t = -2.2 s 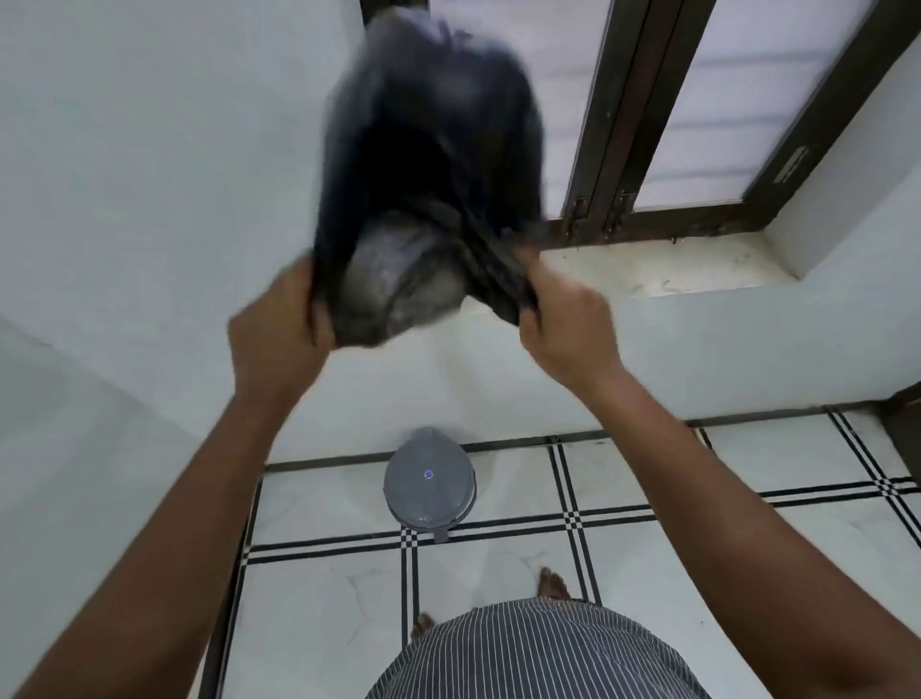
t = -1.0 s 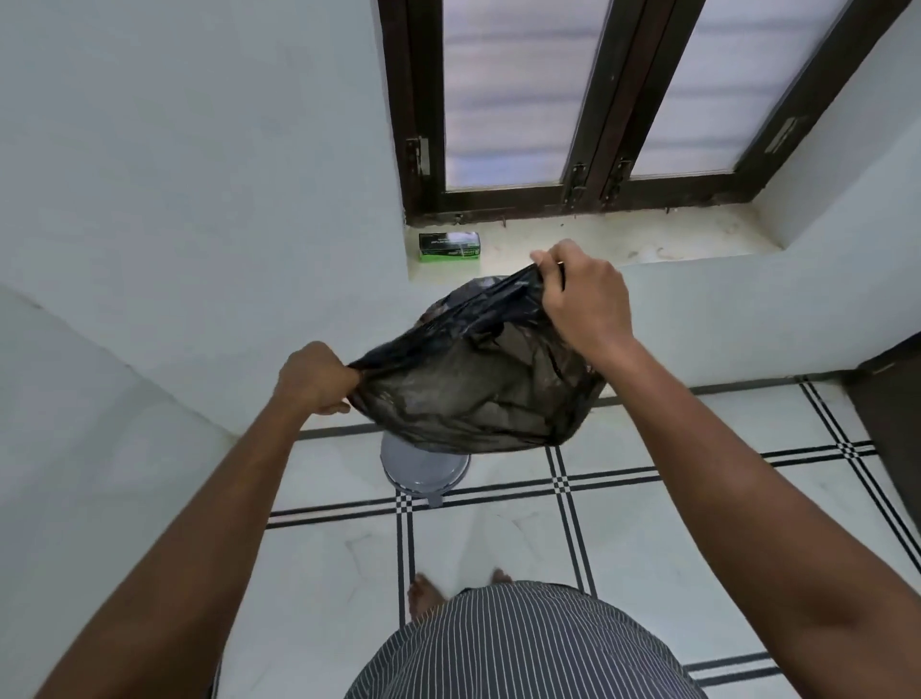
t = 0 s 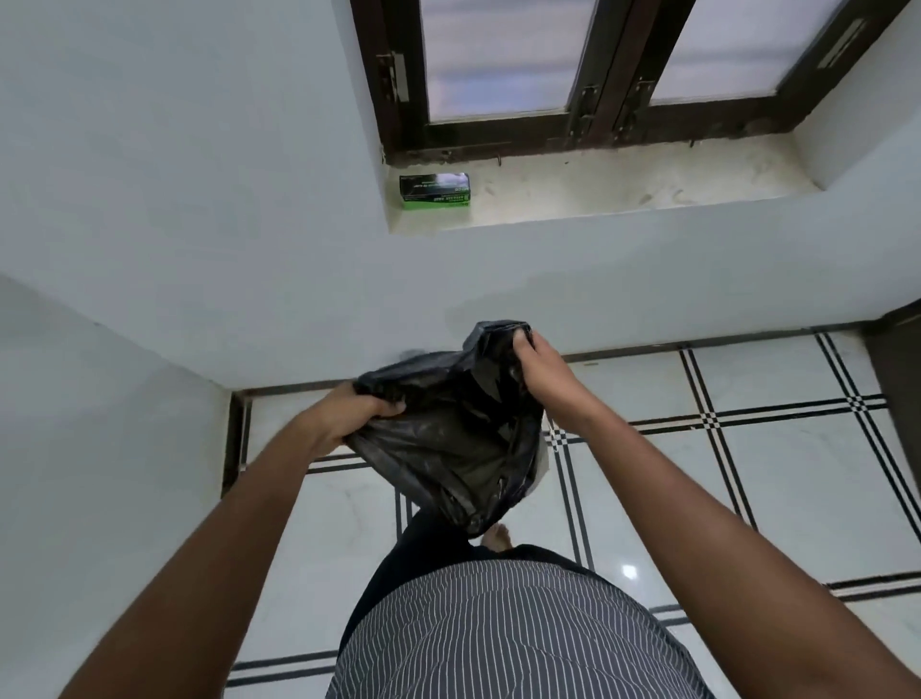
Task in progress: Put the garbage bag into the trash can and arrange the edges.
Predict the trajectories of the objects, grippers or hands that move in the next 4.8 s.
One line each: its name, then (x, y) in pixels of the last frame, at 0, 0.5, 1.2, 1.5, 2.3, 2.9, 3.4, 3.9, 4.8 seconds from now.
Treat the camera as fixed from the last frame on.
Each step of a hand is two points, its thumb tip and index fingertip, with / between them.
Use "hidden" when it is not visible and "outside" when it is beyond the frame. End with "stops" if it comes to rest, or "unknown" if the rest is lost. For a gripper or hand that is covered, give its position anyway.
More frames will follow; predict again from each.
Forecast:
black garbage bag: (458, 425) (430, 447) (410, 406) (411, 405) (398, 389) (425, 401) (417, 384) (412, 380) (420, 390)
left hand: (408, 409)/(403, 401) (376, 434)/(388, 436) (369, 412)/(373, 405) (379, 409)/(382, 405) (371, 372)/(365, 369) (407, 401)/(396, 405) (388, 370)/(389, 380) (370, 369)/(378, 366) (373, 415)/(372, 412)
right hand: (512, 330)/(501, 345) (469, 365)/(464, 391) (450, 360)/(440, 378) (443, 362)/(436, 378) (424, 364)/(419, 375) (451, 374)/(450, 383) (443, 369)/(450, 374) (459, 355)/(456, 365) (468, 381)/(470, 397)

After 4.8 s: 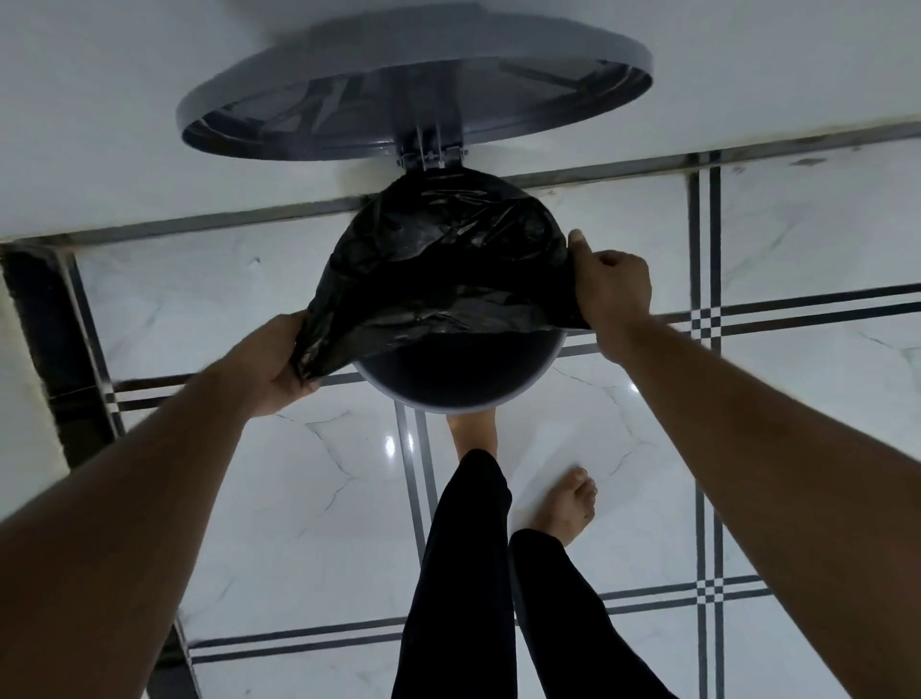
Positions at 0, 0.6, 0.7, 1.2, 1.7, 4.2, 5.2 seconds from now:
black garbage bag: (443, 267) (445, 281) (447, 282) (442, 298) (446, 284) (440, 264) (459, 290)
left hand: (323, 332)/(318, 333) (348, 375)/(342, 363) (349, 383)/(345, 368) (325, 384)/(334, 358) (360, 379)/(358, 378) (469, 307)/(455, 294) (384, 406)/(388, 416)
right hand: (576, 235)/(584, 288) (561, 315)/(564, 345) (558, 329)/(567, 361) (552, 363)/(552, 368) (552, 353)/(556, 353) (573, 251)/(574, 230) (554, 370)/(553, 383)

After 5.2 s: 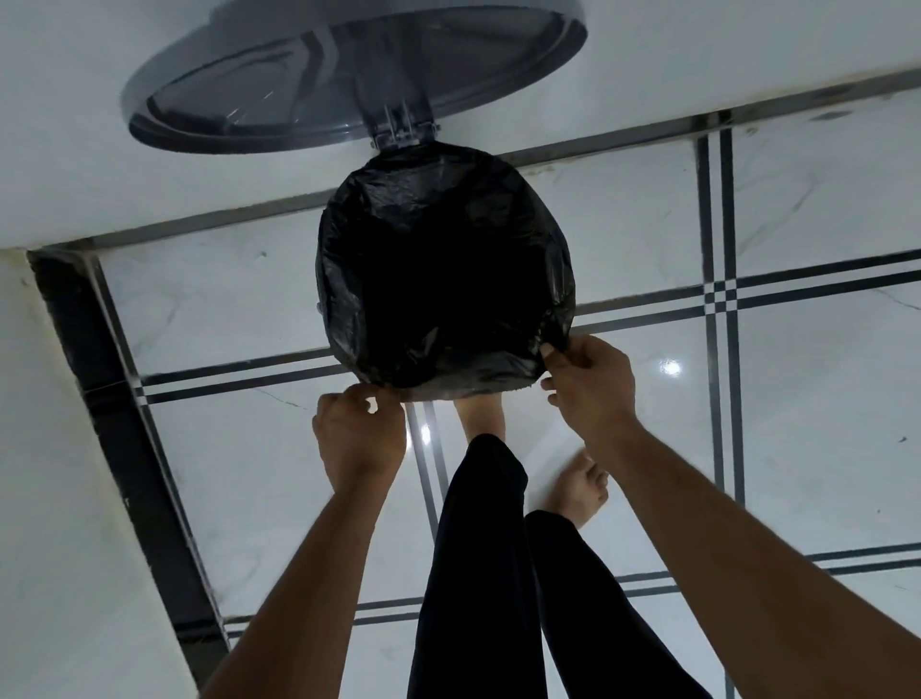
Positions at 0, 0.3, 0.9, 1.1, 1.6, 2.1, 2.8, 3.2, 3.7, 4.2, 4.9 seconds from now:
left hand: (377, 389)/(383, 399) (384, 381)/(396, 379) (356, 374)/(351, 359) (327, 334)/(347, 350) (329, 340)/(338, 333) (315, 321)/(348, 323) (291, 328)/(302, 342) (317, 318)/(315, 343) (321, 331)/(357, 324) (312, 318)/(312, 323) (357, 190)/(347, 194)
right hand: (546, 347)/(545, 360) (551, 347)/(541, 350) (560, 307)/(548, 321) (545, 307)/(536, 314) (551, 332)/(538, 321) (549, 318)/(538, 313) (553, 335)/(534, 325) (547, 331)/(530, 316) (546, 325)/(533, 319) (565, 295)/(531, 314) (494, 153)/(497, 177)

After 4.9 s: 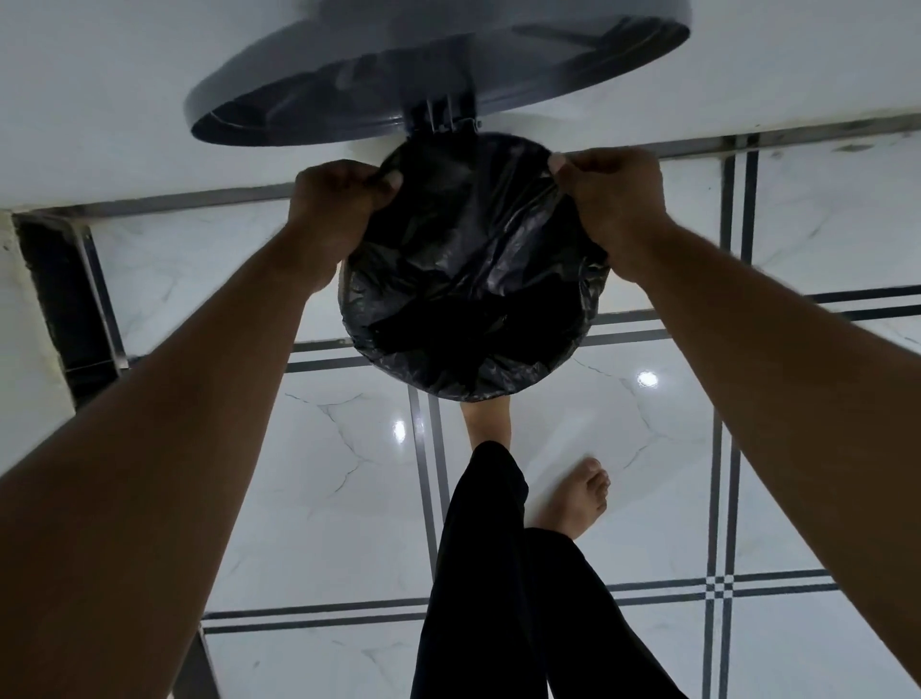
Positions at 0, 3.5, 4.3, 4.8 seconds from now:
left hand: (401, 183)/(390, 186) (508, 287)/(482, 248) (341, 196)/(350, 214) (351, 208)/(371, 212)
right hand: (550, 157)/(553, 183) (597, 205)/(576, 206) (616, 206)/(584, 248) (610, 217)/(602, 268)

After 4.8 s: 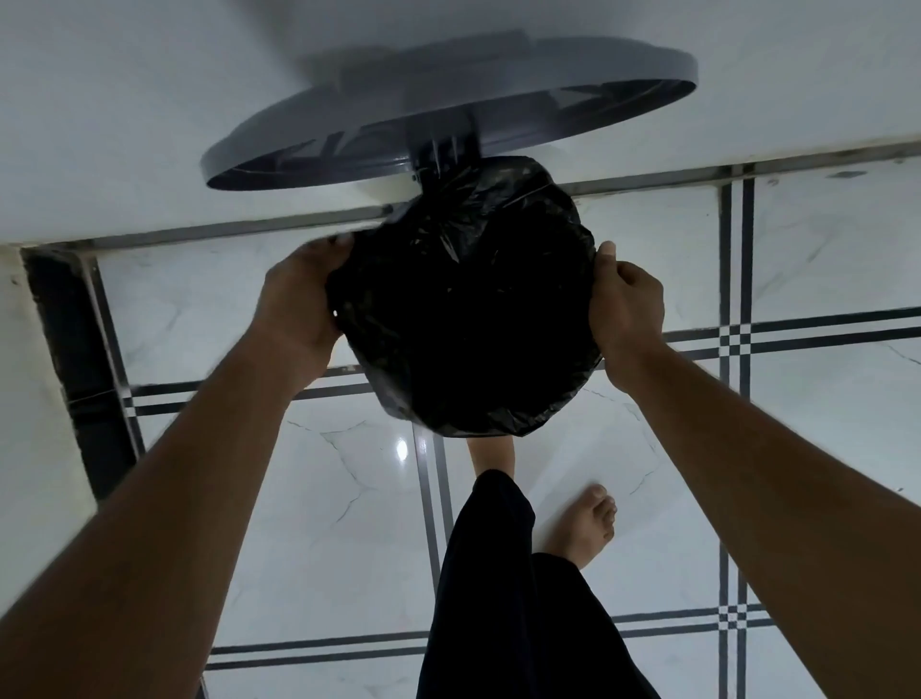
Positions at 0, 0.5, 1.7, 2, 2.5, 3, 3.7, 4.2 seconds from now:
left hand: (354, 244)/(374, 248) (348, 309)/(365, 312) (378, 401)/(387, 396) (362, 376)/(378, 363) (375, 266)/(373, 247) (392, 217)/(395, 208) (385, 202)/(397, 205) (377, 198)/(390, 222)
right hand: (611, 249)/(604, 300) (609, 247)/(607, 302) (577, 379)/(567, 375) (602, 352)/(583, 338) (570, 234)/(558, 230) (533, 195)/(530, 185) (535, 168)/(534, 186) (537, 176)/(527, 224)

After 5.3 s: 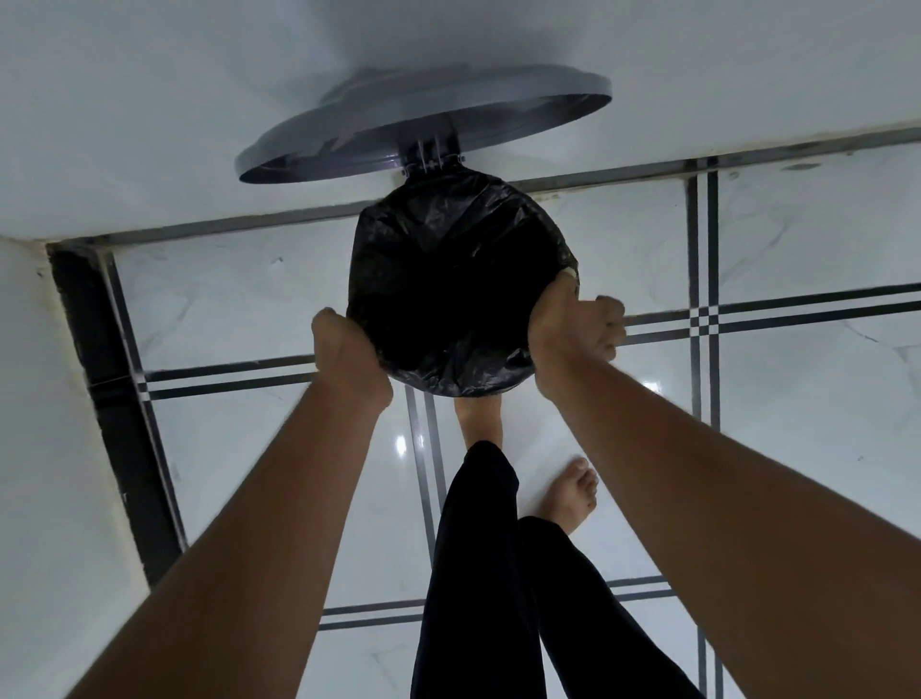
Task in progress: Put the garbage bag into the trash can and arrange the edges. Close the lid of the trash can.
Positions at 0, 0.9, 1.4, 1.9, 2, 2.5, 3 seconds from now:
black garbage bag: (459, 282) (466, 292) (502, 342) (502, 342) hidden hidden hidden
round grey trash can lid: (423, 124) (423, 124) (423, 124) (454, 257) (455, 288) stops
left hand: (340, 314)/(367, 319) (392, 368)/(409, 380) (330, 170)/(326, 119) (278, 159)/(335, 288) (326, 231)/(349, 299) (441, 278)/(403, 235) (450, 292)/(412, 231)
right hand: (572, 274)/(598, 304) (575, 344)/(585, 347) (638, 81)/(595, 89) (566, 106)/(554, 195) (564, 167)/(557, 232) (482, 271)/(507, 220) (473, 286)/(512, 235)

